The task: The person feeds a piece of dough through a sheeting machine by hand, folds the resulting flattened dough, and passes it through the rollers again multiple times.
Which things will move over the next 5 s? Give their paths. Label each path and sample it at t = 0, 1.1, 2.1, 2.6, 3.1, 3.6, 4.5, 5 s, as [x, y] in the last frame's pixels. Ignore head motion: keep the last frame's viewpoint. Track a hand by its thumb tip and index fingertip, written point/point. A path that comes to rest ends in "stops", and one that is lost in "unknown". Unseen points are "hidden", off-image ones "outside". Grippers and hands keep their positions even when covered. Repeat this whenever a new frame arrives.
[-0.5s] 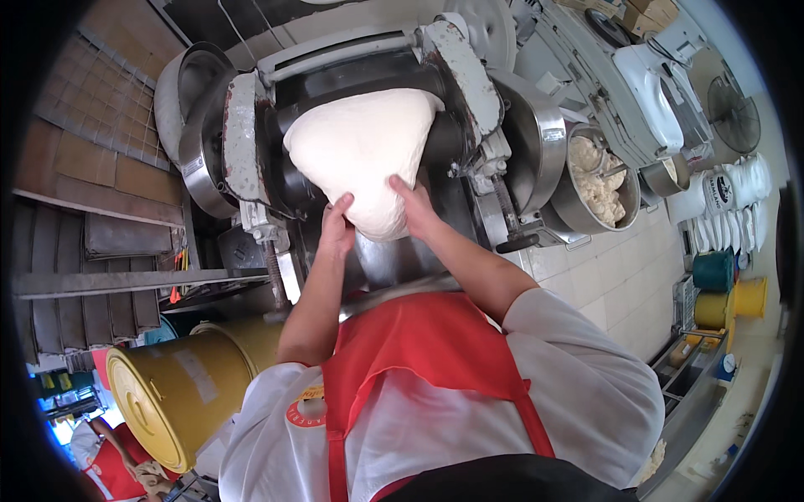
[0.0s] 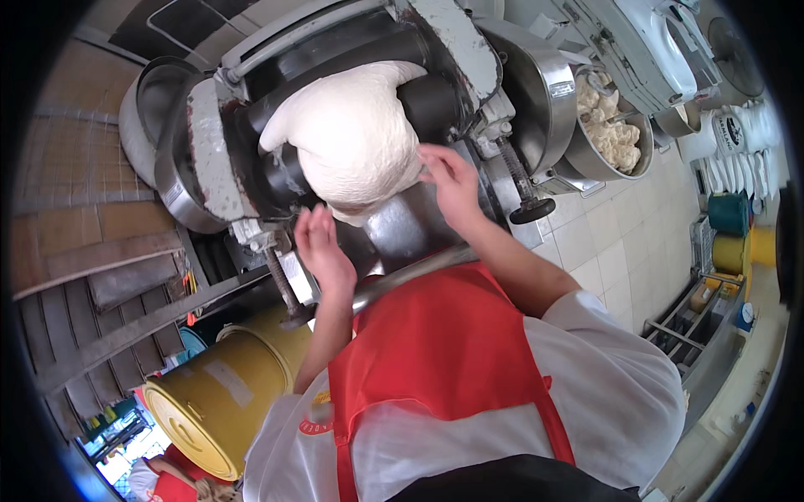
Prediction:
large white piece of dough: [353, 138] [348, 141] [325, 132] [330, 124] [363, 125] [337, 148] [369, 122] [357, 127]
left hand: [316, 220]/[305, 211] [312, 176]/[293, 168] [366, 158]/[350, 122] [327, 115]/[308, 94] [311, 35]/[295, 23] [366, 232]/[376, 223] [384, 187]/[354, 179] [374, 188]/[357, 164]
right hand: [423, 159]/[423, 149] [399, 126]/[401, 115] [372, 138]/[362, 103] [357, 119]/[354, 107] [316, 40]/[325, 31] [419, 172]/[382, 170] [410, 184]/[405, 159] [404, 172]/[397, 149]

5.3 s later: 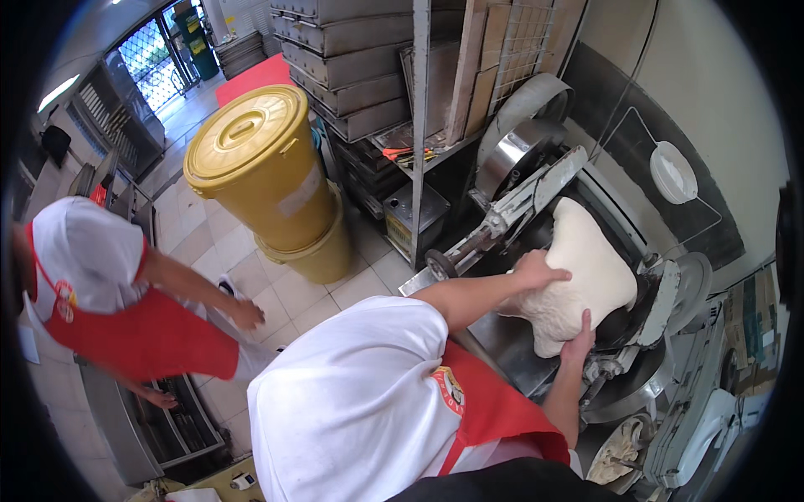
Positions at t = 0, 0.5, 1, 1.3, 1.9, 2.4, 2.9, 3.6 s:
large white piece of dough: [575, 282] [569, 285] [569, 291] [572, 283] [572, 277] [566, 289] [571, 275] [538, 268]
left hand: [568, 278]/[551, 267] [500, 306]/[481, 289] [522, 319]/[529, 290] [542, 306]/[546, 294] [510, 285]/[494, 261] [523, 319]/[523, 291] [555, 296]/[555, 273] [480, 316]/[465, 296]
right hand: [588, 311]/[587, 305] [570, 356]/[576, 354] [535, 335]/[544, 321] [559, 330]/[560, 318] [581, 351]/[586, 348] [530, 339]/[546, 324] [570, 313]/[572, 306] [512, 335]/[536, 352]

